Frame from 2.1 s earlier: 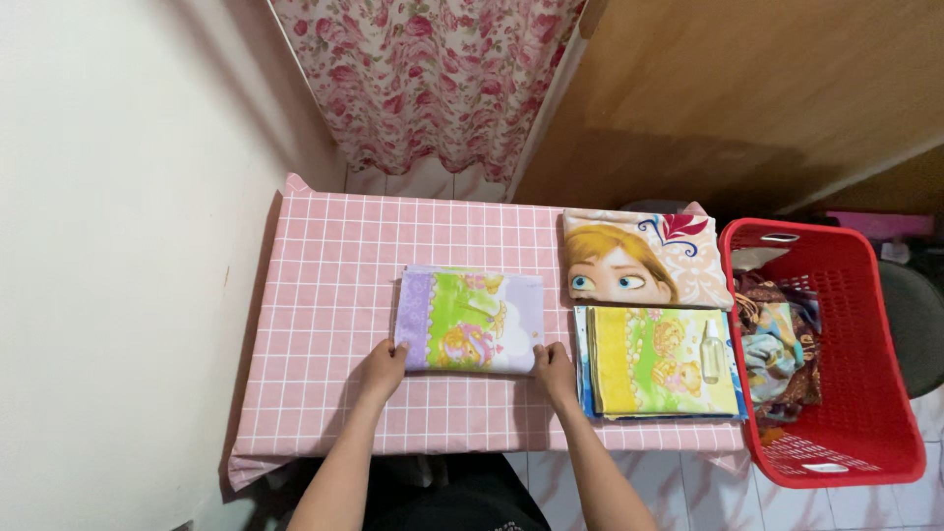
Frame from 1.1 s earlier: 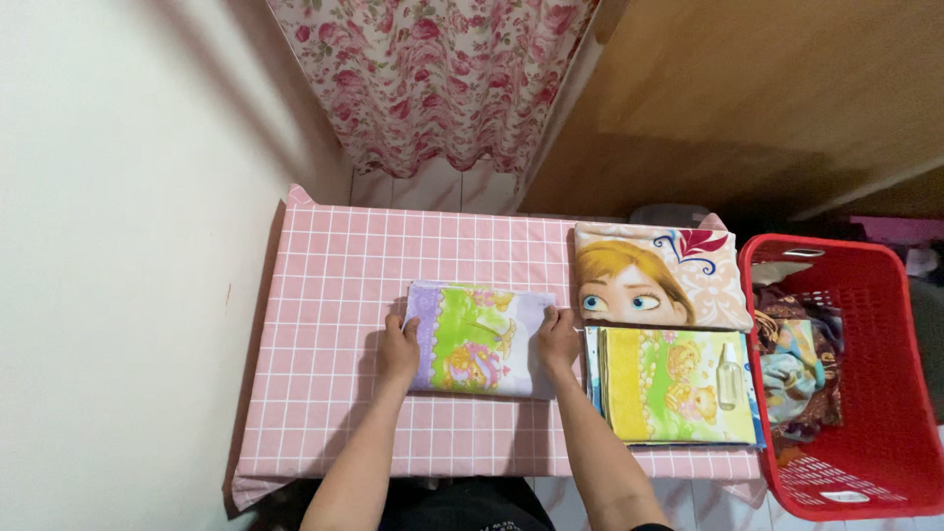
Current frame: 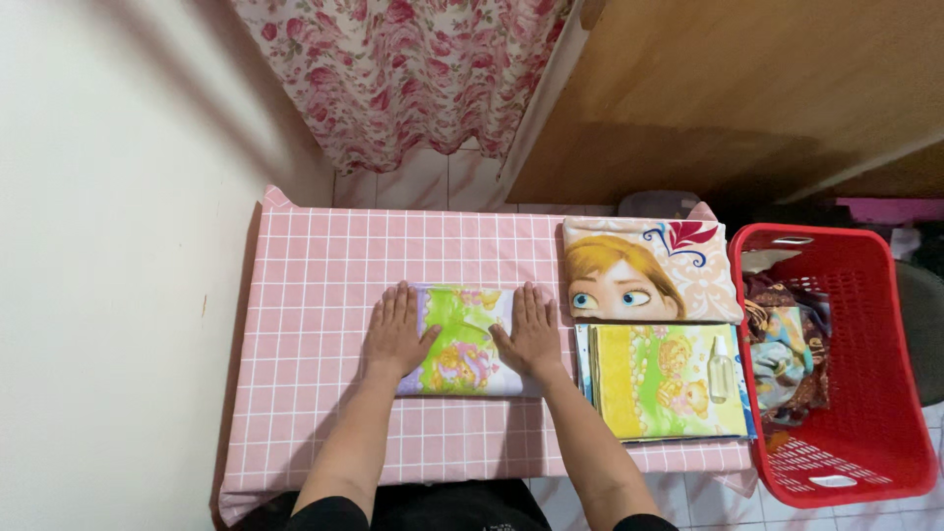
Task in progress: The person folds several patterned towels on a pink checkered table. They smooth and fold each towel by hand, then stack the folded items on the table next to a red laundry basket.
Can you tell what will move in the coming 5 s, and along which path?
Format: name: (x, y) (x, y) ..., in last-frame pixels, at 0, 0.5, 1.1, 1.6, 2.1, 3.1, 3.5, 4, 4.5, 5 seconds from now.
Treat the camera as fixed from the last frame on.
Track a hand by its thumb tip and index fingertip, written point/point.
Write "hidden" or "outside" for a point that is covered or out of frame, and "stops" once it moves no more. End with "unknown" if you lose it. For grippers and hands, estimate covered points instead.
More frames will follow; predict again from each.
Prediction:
lavender and green cartoon towel: (468, 341) (468, 341) (468, 341) (472, 346) (484, 371) (471, 371) stops
small clear spray bottle: (717, 372) (717, 372) (717, 372) (717, 372) (717, 372) (676, 313) (629, 275) hidden hidden hidden
left hand: (437, 327)/(409, 288) (458, 373)/(455, 339) (398, 374)/(373, 349) (410, 375)/(405, 374) (421, 404)/(388, 388) (607, 327)/(582, 299) (623, 294)/(603, 256) (631, 294)/(600, 269) (634, 292)/(594, 260) (630, 269)/(592, 243)
right hand: (493, 326)/(523, 289) (486, 372)/(494, 336) (530, 375)/(554, 348) (535, 370)/(541, 369) (560, 395)/(580, 385) (682, 333)/(688, 308) (633, 276)/(628, 249) (593, 248)/(599, 206) (619, 238)/(626, 209) (675, 277)/(683, 259)

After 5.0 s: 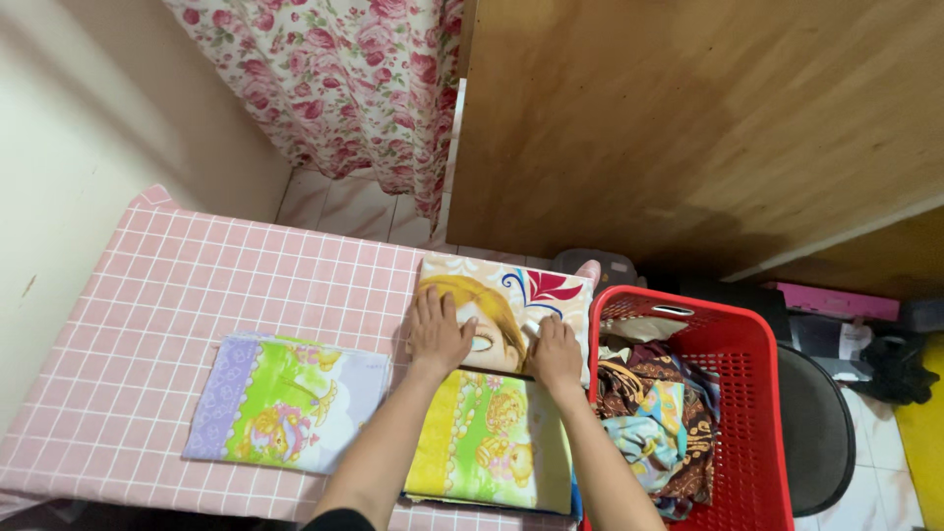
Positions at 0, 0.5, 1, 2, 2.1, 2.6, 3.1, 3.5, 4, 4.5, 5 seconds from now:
lavender and green cartoon towel: (289, 404) (289, 404) (289, 404) (310, 405) (307, 405) (303, 419) (436, 436) (503, 434) (505, 430) (504, 438) (512, 458)
left hand: (476, 324)/(447, 291) (491, 344)/(448, 281) (473, 337)/(434, 292) (258, 426)/(214, 404) (254, 421)/(215, 402) (237, 425)/(249, 417) (357, 446)/(371, 410) (436, 438)/(434, 430) (433, 412)/(428, 407) (433, 422)/(417, 428) (493, 451)/(475, 410)
right hand: (533, 339)/(545, 322) (512, 338)/(519, 310) (542, 335)/(568, 308) (377, 424)/(402, 418) (376, 426)/(405, 418) (381, 432)/(388, 417) (520, 459)/(524, 422) (569, 454)/(580, 437) (577, 428)/(579, 428) (569, 438)/(584, 434) (534, 448)/(558, 417)

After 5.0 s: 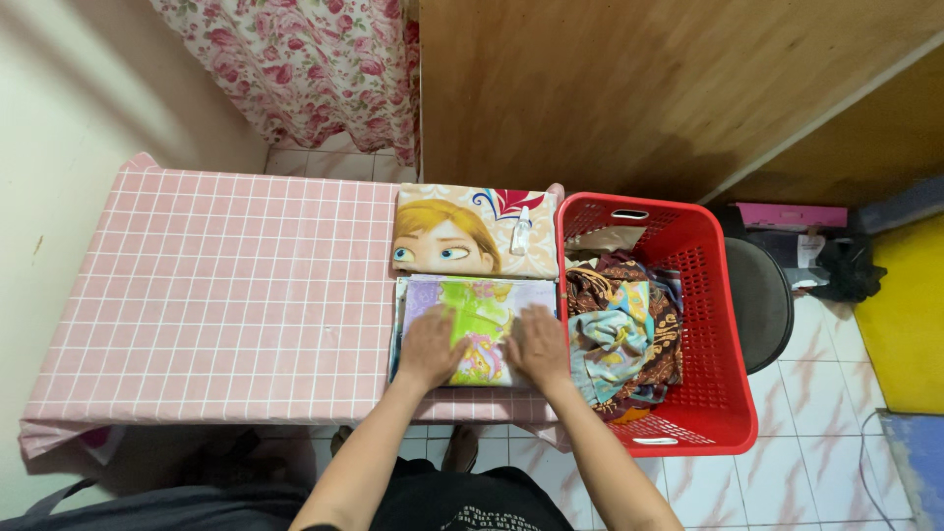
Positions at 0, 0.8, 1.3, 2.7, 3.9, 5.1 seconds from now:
light blue cartoon towel: (611, 342) (611, 342) (611, 342) (611, 342) (615, 335) (434, 285)
left hand: (468, 338)/(449, 307) (459, 315)/(428, 275) (448, 325)/(424, 288) (493, 341)/(472, 299) (489, 355)/(465, 311) (339, 275)/(364, 263)
right hand: (507, 338)/(525, 309) (506, 338)/(539, 290) (497, 350)/(530, 301) (521, 338)/(544, 300) (570, 336)/(574, 325) (389, 314)/(396, 284)

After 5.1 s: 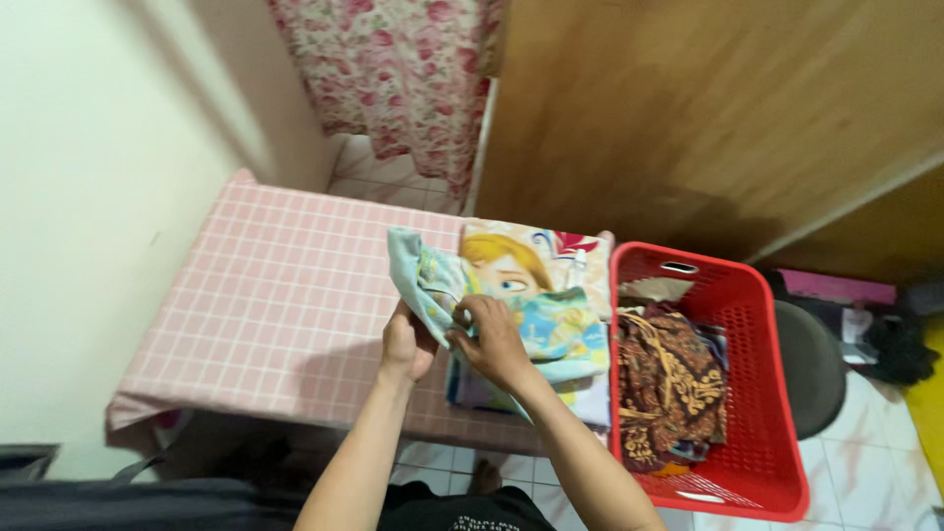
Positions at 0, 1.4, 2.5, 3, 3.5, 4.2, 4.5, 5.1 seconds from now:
light blue cartoon towel: (494, 313) (336, 345) (275, 325) (270, 305) (274, 309) (258, 327) (228, 354) (234, 392)
left hand: (408, 294)/(431, 286) (265, 294)/(261, 267) (192, 334)/(220, 325) (186, 311)/(206, 299) (283, 315)/(291, 304) (103, 304)/(103, 276) (5, 347)/(3, 329) outside
right hand: (451, 335)/(461, 308) (370, 302)/(375, 306) (359, 363)/(353, 348) (398, 340)/(397, 307) (297, 357)/(303, 351) (425, 356)/(418, 347) (428, 385)/(425, 380) (467, 367)/(465, 353)

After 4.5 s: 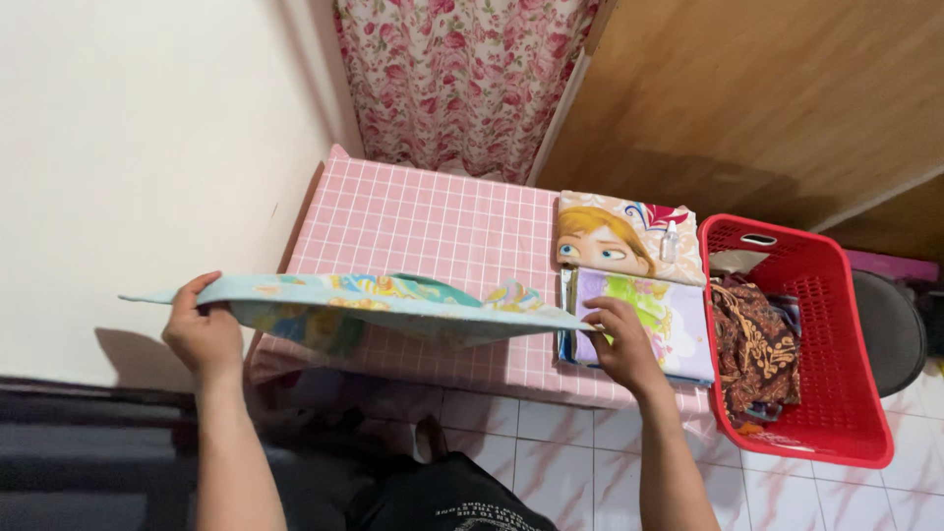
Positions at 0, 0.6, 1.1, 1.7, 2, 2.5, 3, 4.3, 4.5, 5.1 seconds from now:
light blue cartoon towel: (398, 307) (406, 340) (409, 278) (422, 255) (417, 263) (417, 263) (417, 263) (418, 259) (418, 269) (415, 275)
left hand: (218, 293)/(220, 276) (157, 275)/(157, 277) (253, 155)/(246, 152) (299, 144)/(299, 142) (361, 195)/(350, 177) (349, 260)/(330, 236) (372, 299)/(351, 272) (289, 308)/(283, 310) (286, 328)/(279, 329) (280, 337)/(279, 343)
right hand: (589, 332)/(588, 326) (615, 319)/(607, 308) (575, 207)/(578, 208) (554, 182)/(556, 187) (509, 215)/(530, 197) (483, 274)/(503, 249) (496, 321)/(522, 295) (542, 349)/(551, 359) (540, 358)/(553, 370) (539, 373)/(553, 382)

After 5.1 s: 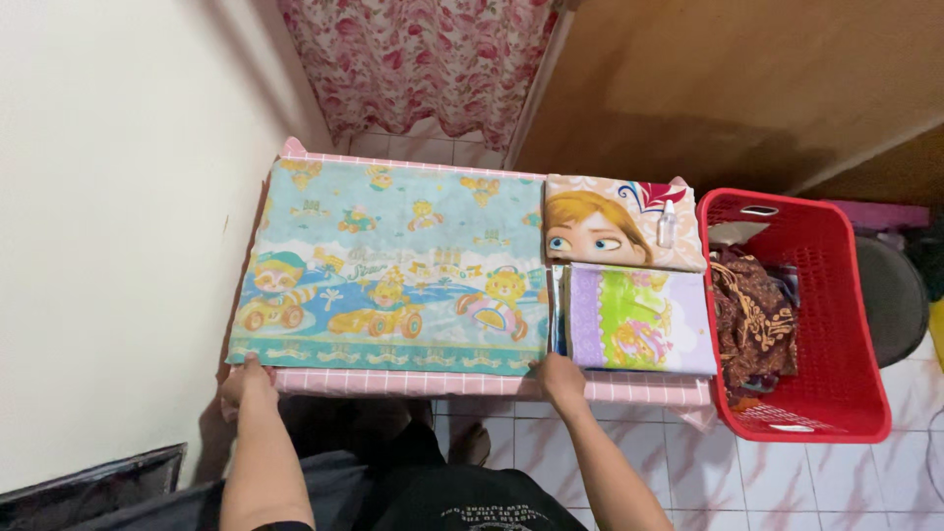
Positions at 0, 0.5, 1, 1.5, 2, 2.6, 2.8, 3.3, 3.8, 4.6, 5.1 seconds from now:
small clear spray bottle: (667, 226) (667, 226) (667, 226) (667, 226) (667, 226) (647, 220) (619, 217) (551, 255) (497, 310) (504, 315) (537, 315)
left hand: (255, 346)/(255, 352) (346, 337)/(343, 347) (344, 347)/(344, 353) (404, 337)/(373, 332) (572, 299)/(561, 280) (596, 278)/(582, 261) (595, 257)/(582, 247) (548, 263)/(550, 243) (499, 311)/(498, 287) (511, 315)/(509, 298) (538, 313)/(536, 290)
right hand: (531, 362)/(545, 369) (536, 358)/(539, 375) (531, 366)/(537, 382) (568, 334)/(577, 350) (652, 255)/(659, 258) (639, 227)/(651, 228) (613, 227)/(617, 222) (561, 246)/(537, 250) (510, 281)/(488, 301) (517, 288)/(498, 312) (556, 282)/(535, 304)

